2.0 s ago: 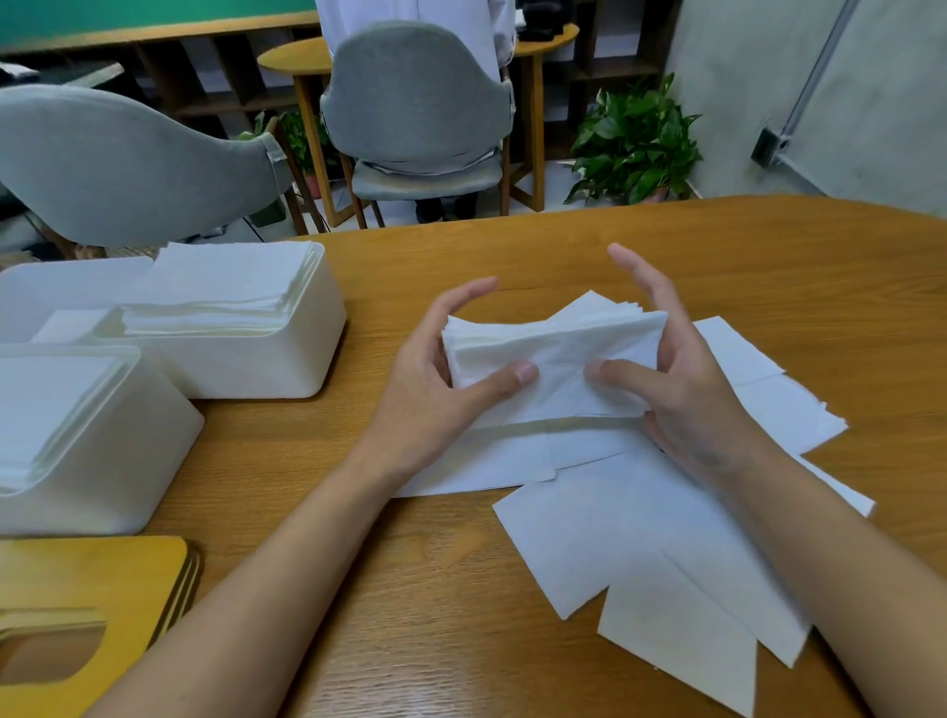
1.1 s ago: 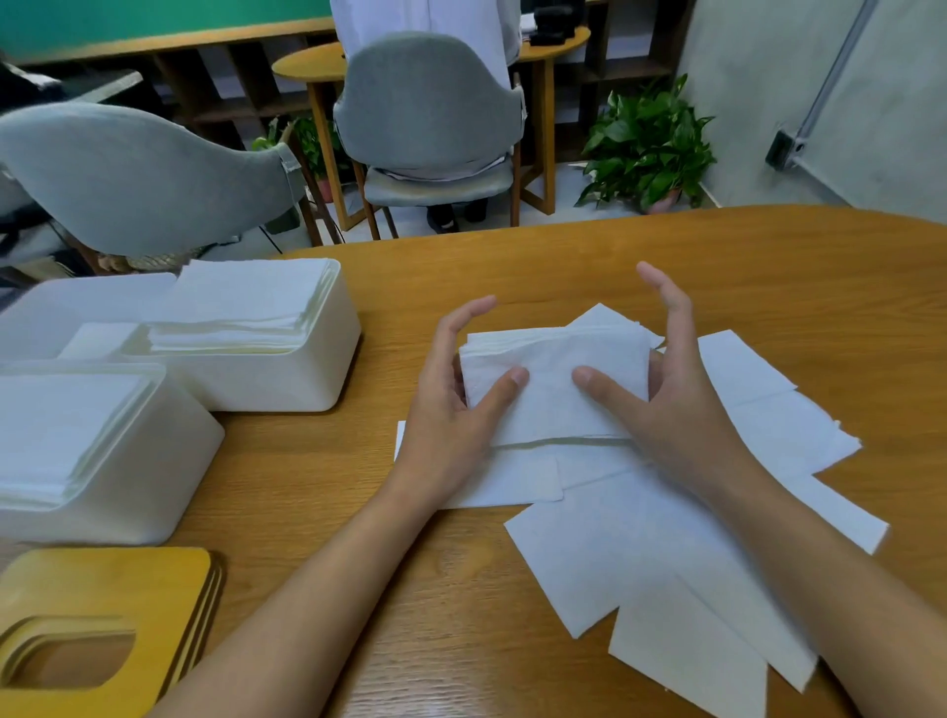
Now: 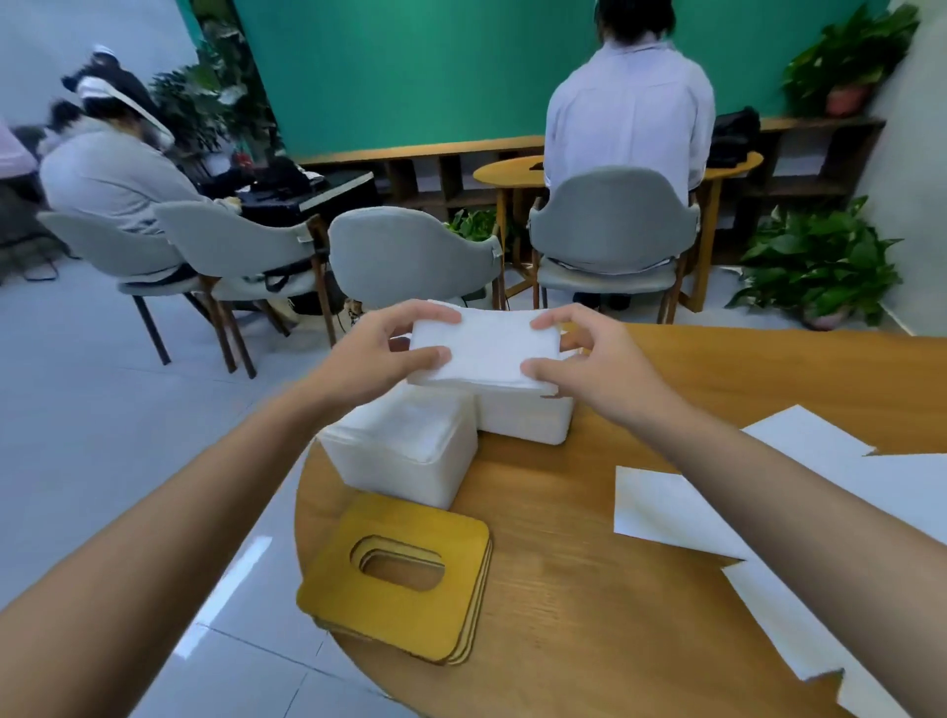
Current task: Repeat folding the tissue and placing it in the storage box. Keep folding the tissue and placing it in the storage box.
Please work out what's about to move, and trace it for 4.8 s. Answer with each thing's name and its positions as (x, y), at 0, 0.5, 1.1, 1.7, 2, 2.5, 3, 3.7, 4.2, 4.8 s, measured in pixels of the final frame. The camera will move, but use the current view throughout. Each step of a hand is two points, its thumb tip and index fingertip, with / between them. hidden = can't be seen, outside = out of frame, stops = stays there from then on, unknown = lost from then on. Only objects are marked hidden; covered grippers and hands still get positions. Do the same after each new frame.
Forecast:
stack of white tissues: (485, 349) (397, 321) (398, 362) stops
stack of white tissues: hidden hidden hidden hidden hidden (673, 493) (772, 460) (860, 419) (874, 401) (798, 451)
white tissue: hidden hidden hidden hidden hidden hidden (780, 516) (746, 457) (758, 449) (796, 452)
left hand: (448, 351)/(459, 320) (371, 317)/(375, 303) (378, 365)/(385, 353) (465, 336)/(459, 264) (616, 403)/(611, 313) (696, 516)/(678, 472) (744, 439)/(741, 426) (734, 450)/(722, 443) (752, 446)/(749, 437) (780, 445)/(770, 424)
right hand: (522, 361)/(531, 325) (414, 330)/(429, 307) (416, 372)/(436, 351) (482, 350)/(495, 289) (644, 405)/(651, 336) (760, 512)/(753, 454) (821, 457)/(861, 411) (881, 443)/(861, 403) (881, 423)/(860, 390) (828, 452)/(814, 437)

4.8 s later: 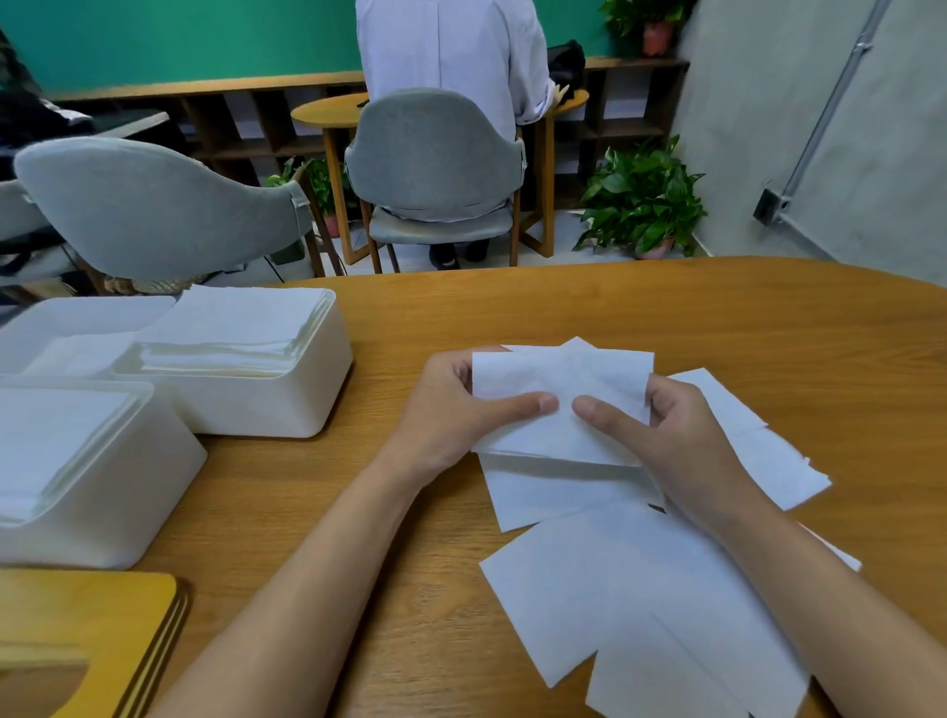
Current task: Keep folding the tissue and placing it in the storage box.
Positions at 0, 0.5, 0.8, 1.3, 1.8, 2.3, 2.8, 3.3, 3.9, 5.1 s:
stack of white tissues: (562, 404) (577, 397) (636, 391) (654, 346) (648, 322) (599, 378) (584, 387) (634, 349) (556, 416) (598, 385)
white tissue: (577, 345) (577, 345) (577, 345) (565, 363) (593, 360) (621, 373) hidden hidden hidden hidden
white tissue: (555, 491) (555, 491) (555, 491) (555, 491) (555, 491) (555, 491) (555, 491) (561, 467) (562, 436) hidden
white tissue: (556, 585) (556, 585) (556, 585) (556, 585) (556, 585) (556, 585) (556, 585) (556, 585) (556, 585) (553, 473)
left hand: (545, 400)/(539, 374) (553, 393)/(527, 350) (565, 443)/(548, 411) (524, 385)/(527, 386) (498, 339)/(503, 335) (522, 355)/(513, 341) (537, 376)/(502, 321) (546, 437)/(538, 432) (555, 399)/(543, 377) (575, 431)/(570, 393)
right hand: (587, 401)/(577, 384) (602, 383)/(626, 313) (670, 389)/(630, 383) (656, 367)/(651, 324) (629, 359)/(634, 320) (617, 376)/(605, 376) (607, 393)/(605, 337) (644, 370)/(631, 333) (576, 415)/(564, 388) (602, 392)/(575, 413)

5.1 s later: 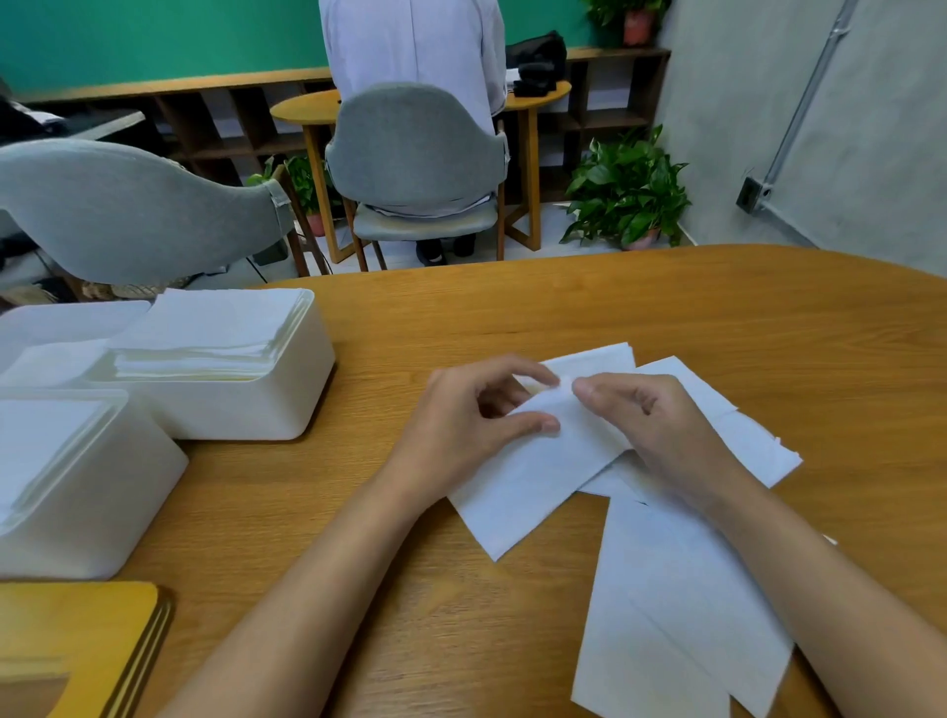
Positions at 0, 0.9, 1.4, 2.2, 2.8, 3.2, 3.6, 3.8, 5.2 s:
stack of white tissues: (577, 378) (592, 380) (603, 365) (567, 383) (570, 385) (615, 361) (598, 366) (596, 368) (557, 399)
white tissue: (621, 478) (621, 478) (617, 452) (558, 377) hidden hidden hidden hidden hidden
white tissue: hidden hidden hidden (637, 475) (637, 475) (637, 475) (622, 478) (607, 470) (553, 384)
left hand: (556, 424)/(550, 386) (548, 413)/(543, 398) (573, 446)/(573, 445) (493, 352)/(497, 352) (523, 368)/(501, 316) (571, 428)/(578, 391) (595, 459)/(563, 469) (579, 459)/(559, 436) (508, 357)/(491, 335)
right hand: (581, 385)/(556, 406) (615, 376)/(596, 357) (611, 377)/(591, 353) (582, 369)/(608, 428) (584, 381)/(620, 293) (633, 365)/(610, 343) (619, 372)/(593, 347) (616, 377)/(589, 349) (581, 387)/(570, 379)

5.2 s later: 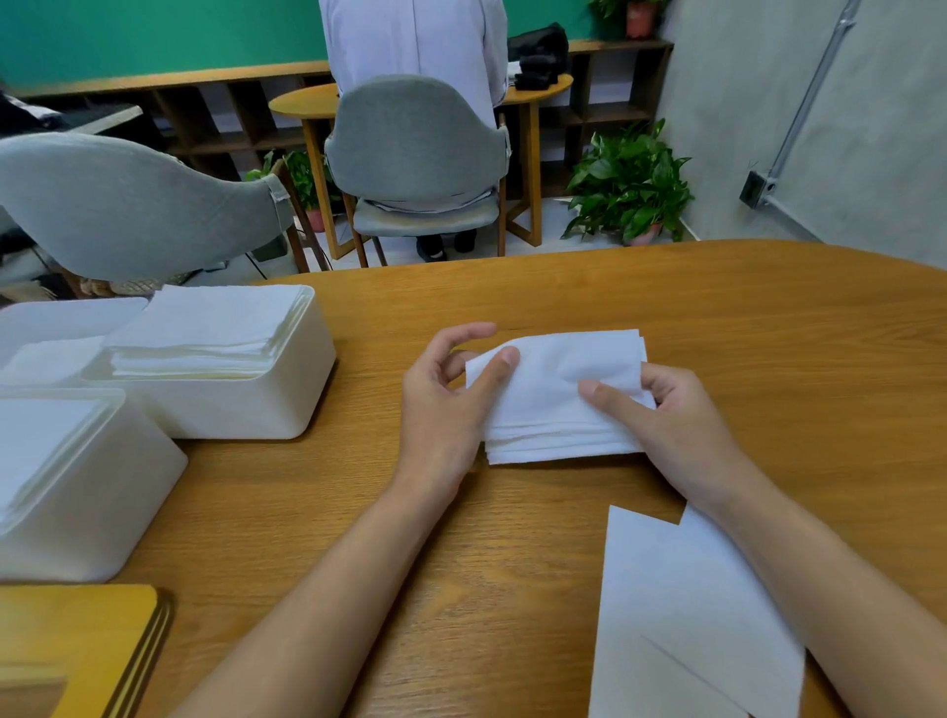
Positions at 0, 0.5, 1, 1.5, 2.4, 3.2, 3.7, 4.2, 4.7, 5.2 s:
stack of white tissues: (562, 397) (568, 397) (568, 392) (618, 360) (571, 399) (574, 400) (601, 376) (600, 379) (608, 392) (566, 428)
white tissue: (648, 622) (648, 622) (648, 622) (648, 622) (648, 622) (648, 622) (634, 621) (583, 480) (560, 411) (562, 428)
left hand: (512, 354)/(496, 331) (533, 372)/(509, 337) (545, 385)/(501, 316) (580, 450)/(594, 418) (545, 382)/(539, 351) (550, 392)/(513, 325) (635, 535)/(639, 502) (560, 404)/(563, 379) (542, 379)/(515, 315) (562, 404)/(543, 319)
right hand: (588, 385)/(575, 377) (590, 383)/(581, 368) (590, 394)/(581, 329) (635, 368)/(616, 331) (589, 394)/(587, 391) (597, 397)/(576, 371) (626, 376)/(601, 354) (596, 384)/(577, 383) (598, 384)/(590, 359) (570, 412)/(584, 314)

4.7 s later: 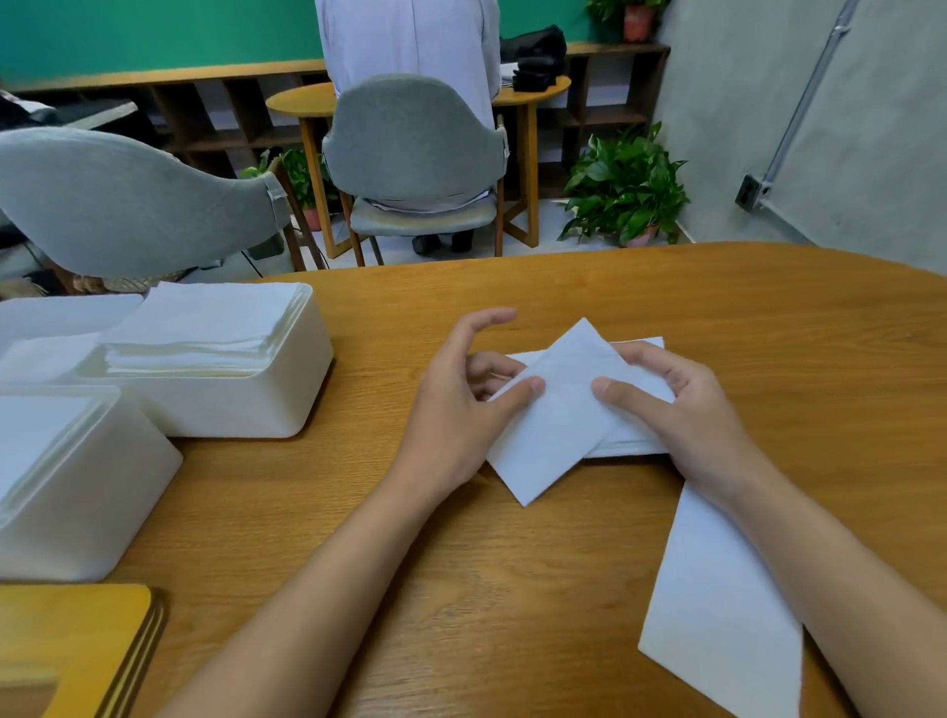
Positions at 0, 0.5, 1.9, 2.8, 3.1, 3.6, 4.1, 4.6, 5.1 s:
stack of white tissues: (607, 392) (563, 428) (606, 367) (588, 371) (593, 394) (560, 442) (559, 434) (564, 400) (556, 393)
white tissue: (722, 610) (722, 610) (722, 610) (568, 482) (552, 468) (559, 444) hidden hidden hidden
left hand: (540, 379)/(514, 315) (561, 403)/(542, 319) (650, 520)/(669, 471) (567, 402)/(562, 394) (558, 407)/(553, 345) (560, 397)/(542, 334) (558, 382)/(527, 321) (558, 408)/(515, 318) (522, 384)/(498, 323)
right hand: (597, 384)/(589, 359) (569, 411)/(583, 314) (629, 372)/(609, 349) (596, 378)/(578, 370) (585, 396)/(582, 390) (561, 419)/(575, 318) (569, 415)/(587, 310) (566, 416)/(606, 301) (578, 408)/(571, 356)

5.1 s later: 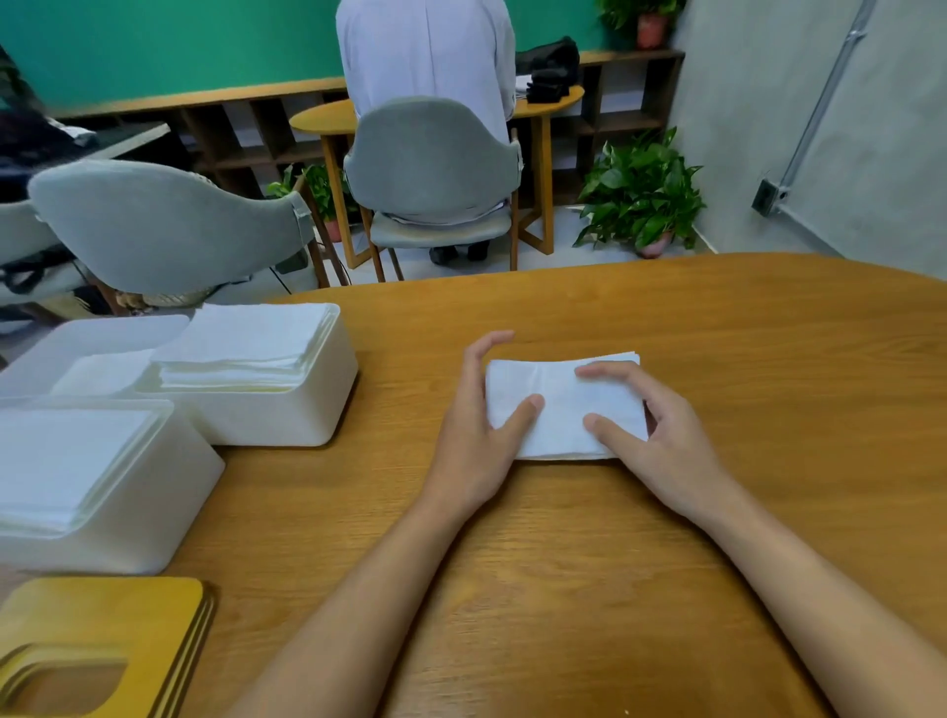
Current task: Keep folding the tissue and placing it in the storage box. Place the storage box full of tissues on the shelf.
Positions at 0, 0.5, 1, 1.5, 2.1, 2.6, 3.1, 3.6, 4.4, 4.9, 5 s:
stack of white tissues: (565, 407) (452, 402) outside outside (68, 370) (84, 371) outside hidden hidden hidden hidden
left hand: (535, 397)/(512, 340) (442, 390)/(429, 347) (31, 368)/(17, 329) outside/(0, 314) (72, 375)/(92, 355) (81, 383)/(98, 362) (120, 164)/(125, 91) outside unknown
right hand: (588, 419)/(580, 370) (506, 406)/(509, 343) (168, 382)/(180, 322) (76, 332)/(107, 292) (121, 384)/(132, 330) (127, 382)/(153, 338) (137, 218)/(162, 138) outside unknown

